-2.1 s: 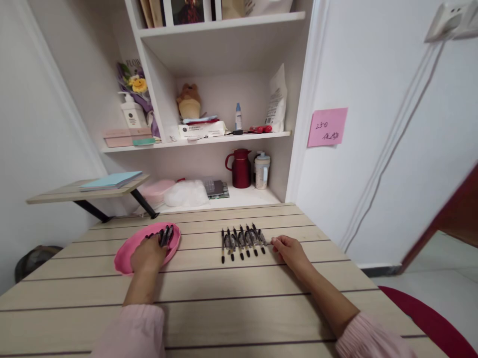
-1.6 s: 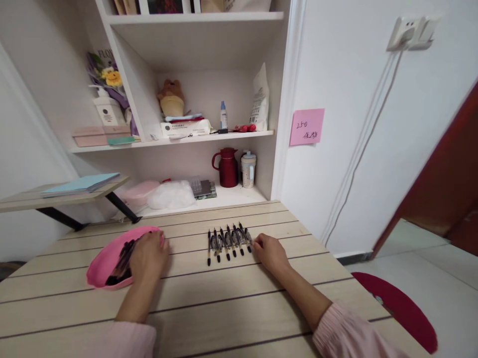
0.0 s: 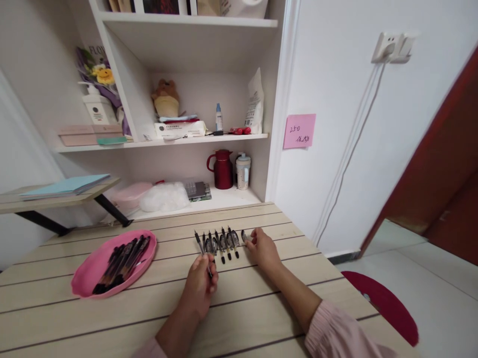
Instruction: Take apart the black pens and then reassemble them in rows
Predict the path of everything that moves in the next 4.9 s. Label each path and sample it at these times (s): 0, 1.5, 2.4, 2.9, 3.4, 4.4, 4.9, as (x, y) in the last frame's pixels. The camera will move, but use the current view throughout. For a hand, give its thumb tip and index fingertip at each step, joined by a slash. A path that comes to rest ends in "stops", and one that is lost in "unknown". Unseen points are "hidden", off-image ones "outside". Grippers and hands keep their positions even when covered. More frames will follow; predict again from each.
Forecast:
black pen: (203, 253) (233, 259) (234, 259) (234, 260) (234, 260) (234, 262) (229, 255)
left hand: (211, 254)/(213, 259) (232, 272)/(235, 282) (233, 274)/(236, 283) (234, 274)/(236, 283) (233, 274)/(236, 283) (233, 274)/(236, 284) (229, 270)/(232, 277)
right hand: (248, 242)/(250, 240) (240, 240)/(242, 241) (241, 241)/(241, 243) (242, 240)/(243, 245) (241, 243)/(244, 245) (241, 244)/(245, 247) (246, 232)/(246, 234)

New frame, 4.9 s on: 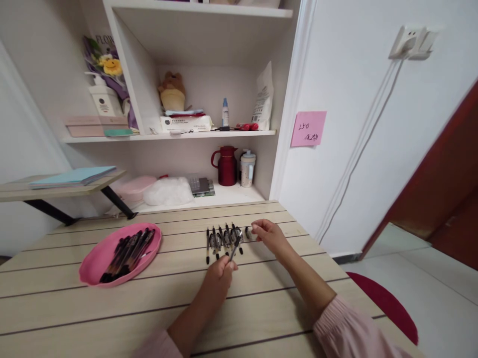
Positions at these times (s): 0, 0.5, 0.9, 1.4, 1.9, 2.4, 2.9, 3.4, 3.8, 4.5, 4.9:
black pen: (234, 251) (235, 250) (238, 250) (236, 253) (227, 241) (131, 245) hidden hidden hidden hidden hidden
black pen: (235, 234) (235, 234) (235, 234) (235, 234) (235, 234) (235, 234) (235, 234) (237, 236) (203, 243) (219, 250) (234, 251)
black and clear pen cap: (247, 233) (251, 229) (254, 223) (243, 235) (233, 229) hidden hidden hidden hidden hidden hidden
left hand: (233, 265)/(236, 272) (234, 264)/(236, 272) (235, 267)/(238, 276) (235, 267)/(238, 277) (221, 255)/(226, 256) (127, 249)/(125, 254) (202, 247)/(204, 240) (212, 254)/(216, 250) (215, 249)/(218, 251) (223, 258)/(224, 265) (231, 266)/(232, 277)
right hand: (251, 228)/(251, 230) (247, 229)/(250, 230) (255, 222)/(251, 221) (239, 237)/(241, 238) (248, 231)/(245, 235) (252, 232)/(250, 239) (249, 241)/(249, 246) (242, 247)/(245, 251) (222, 262)/(223, 262) (253, 242)/(250, 242) (250, 226)/(249, 226)

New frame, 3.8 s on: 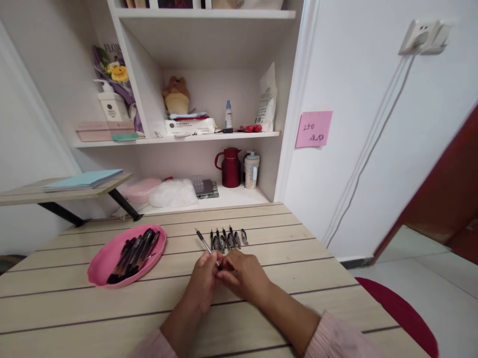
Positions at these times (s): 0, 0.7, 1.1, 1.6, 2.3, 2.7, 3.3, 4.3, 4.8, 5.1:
black pen: (207, 246) (223, 253) (238, 254) (239, 254) (239, 255) (239, 257) (238, 256) (229, 253) (225, 250) (235, 252)
black and clear pen cap: (244, 237) (244, 237) (244, 237) (244, 237) (244, 237) (244, 237) (244, 237) (244, 237) (246, 231) (259, 227)
left hand: (219, 251)/(221, 254) (227, 261)/(228, 268) (235, 269)/(236, 280) (234, 269)/(235, 281) (234, 269)/(234, 280) (235, 269)/(234, 282) (234, 268)/(234, 281) (231, 265)/(232, 275) (228, 261)/(230, 272) (233, 267)/(233, 278)
right hand: (226, 265)/(227, 265) (257, 245)/(254, 245) (254, 229)/(254, 229) (250, 232)/(249, 234) (246, 236)/(247, 241) (245, 238)/(250, 245) (247, 238)/(248, 240) (250, 232)/(249, 236) (245, 235)/(246, 228) (258, 222)/(259, 228)

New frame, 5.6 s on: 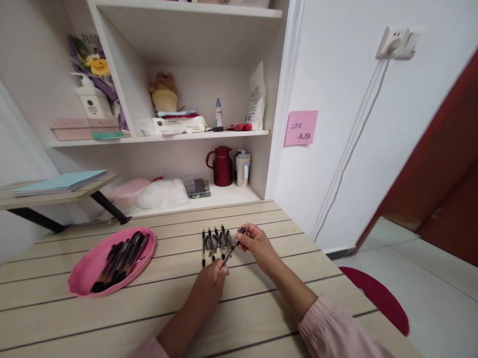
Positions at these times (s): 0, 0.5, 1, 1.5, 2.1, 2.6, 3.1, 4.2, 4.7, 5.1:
black pen: (229, 255) (228, 255) (224, 246) (112, 246) hidden hidden hidden hidden hidden hidden
black pen: (226, 239) (226, 239) (226, 239) (226, 239) (226, 239) (226, 239) (225, 242) (196, 251) (223, 259) (229, 262)
black and clear pen cap: (240, 234) (236, 240) (229, 235) (118, 233) hidden hidden hidden hidden hidden hidden
left hand: (226, 267)/(227, 279) (224, 269)/(226, 280) (218, 261)/(222, 270) (114, 257)/(117, 258) (110, 262)/(108, 266) (181, 253)/(184, 245) (210, 266)/(215, 262) (202, 255)/(205, 256) (224, 274)/(227, 268) (226, 275)/(232, 277)
right hand: (236, 235)/(239, 233) (228, 245)/(231, 249) (248, 235)/(245, 242) (239, 245)/(237, 254) (246, 240)/(242, 248) (234, 258)/(235, 261) (229, 254)/(234, 254) (232, 246)/(232, 238) (241, 236)/(240, 234) (242, 237)/(242, 233)

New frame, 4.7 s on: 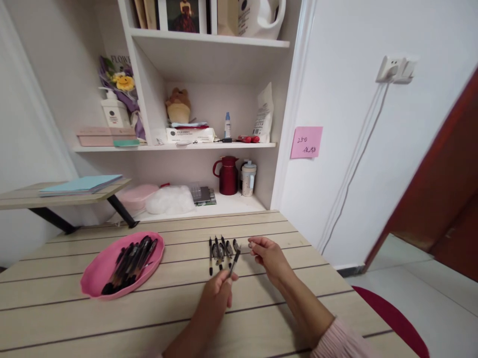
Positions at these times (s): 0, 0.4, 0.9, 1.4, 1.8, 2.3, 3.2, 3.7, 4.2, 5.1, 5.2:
left hand: (234, 282)/(236, 276) (236, 283)/(241, 286) (238, 284)/(243, 287) (237, 285)/(242, 286) (236, 285)/(241, 285) (236, 285)/(241, 284) (235, 284)/(240, 284) (231, 279)/(236, 279) (228, 277)/(233, 277) (236, 282)/(239, 284) (236, 280)/(240, 283)
right hand: (250, 244)/(248, 243) (253, 245)/(252, 241) (248, 249)/(247, 246) (245, 252)/(248, 256) (245, 254)/(246, 257) (245, 253)/(244, 253) (246, 253)/(246, 254) (246, 244)/(243, 247) (240, 247)/(241, 245) (242, 249)/(243, 244) (240, 251)/(240, 249)

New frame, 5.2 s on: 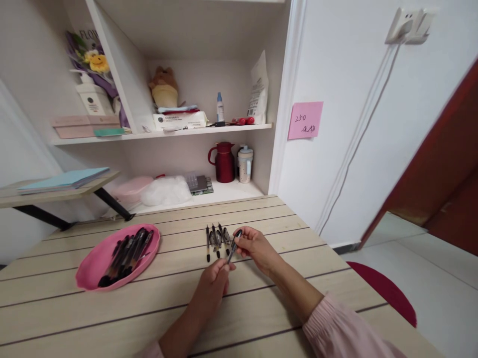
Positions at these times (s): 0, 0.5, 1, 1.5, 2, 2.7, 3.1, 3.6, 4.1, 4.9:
black pen: (232, 252) (231, 252) (179, 226) (127, 244) hidden hidden hidden hidden hidden hidden
black pen: (223, 239) (223, 239) (223, 239) (223, 239) (222, 238) (190, 261) (195, 248) (198, 246) (212, 255) (218, 258)
black and clear pen cap: (237, 237) (235, 239) (183, 214) hidden hidden hidden hidden hidden hidden hidden
left hand: (231, 266)/(236, 269) (229, 267)/(234, 270) (173, 242)/(176, 239) (126, 253)/(127, 255) (194, 254)/(199, 249) (195, 249)/(199, 252) (200, 252)/(208, 256) (203, 253)/(211, 256) (216, 262)/(221, 265) (221, 266)/(226, 269)
right hand: (234, 238)/(235, 235) (230, 241)/(233, 240) (241, 232)/(239, 239) (239, 235)/(239, 242) (227, 252)/(231, 253) (222, 258)/(223, 264) (229, 244)/(234, 243) (230, 245)/(231, 242) (234, 237)/(232, 241) (225, 240)/(226, 242)

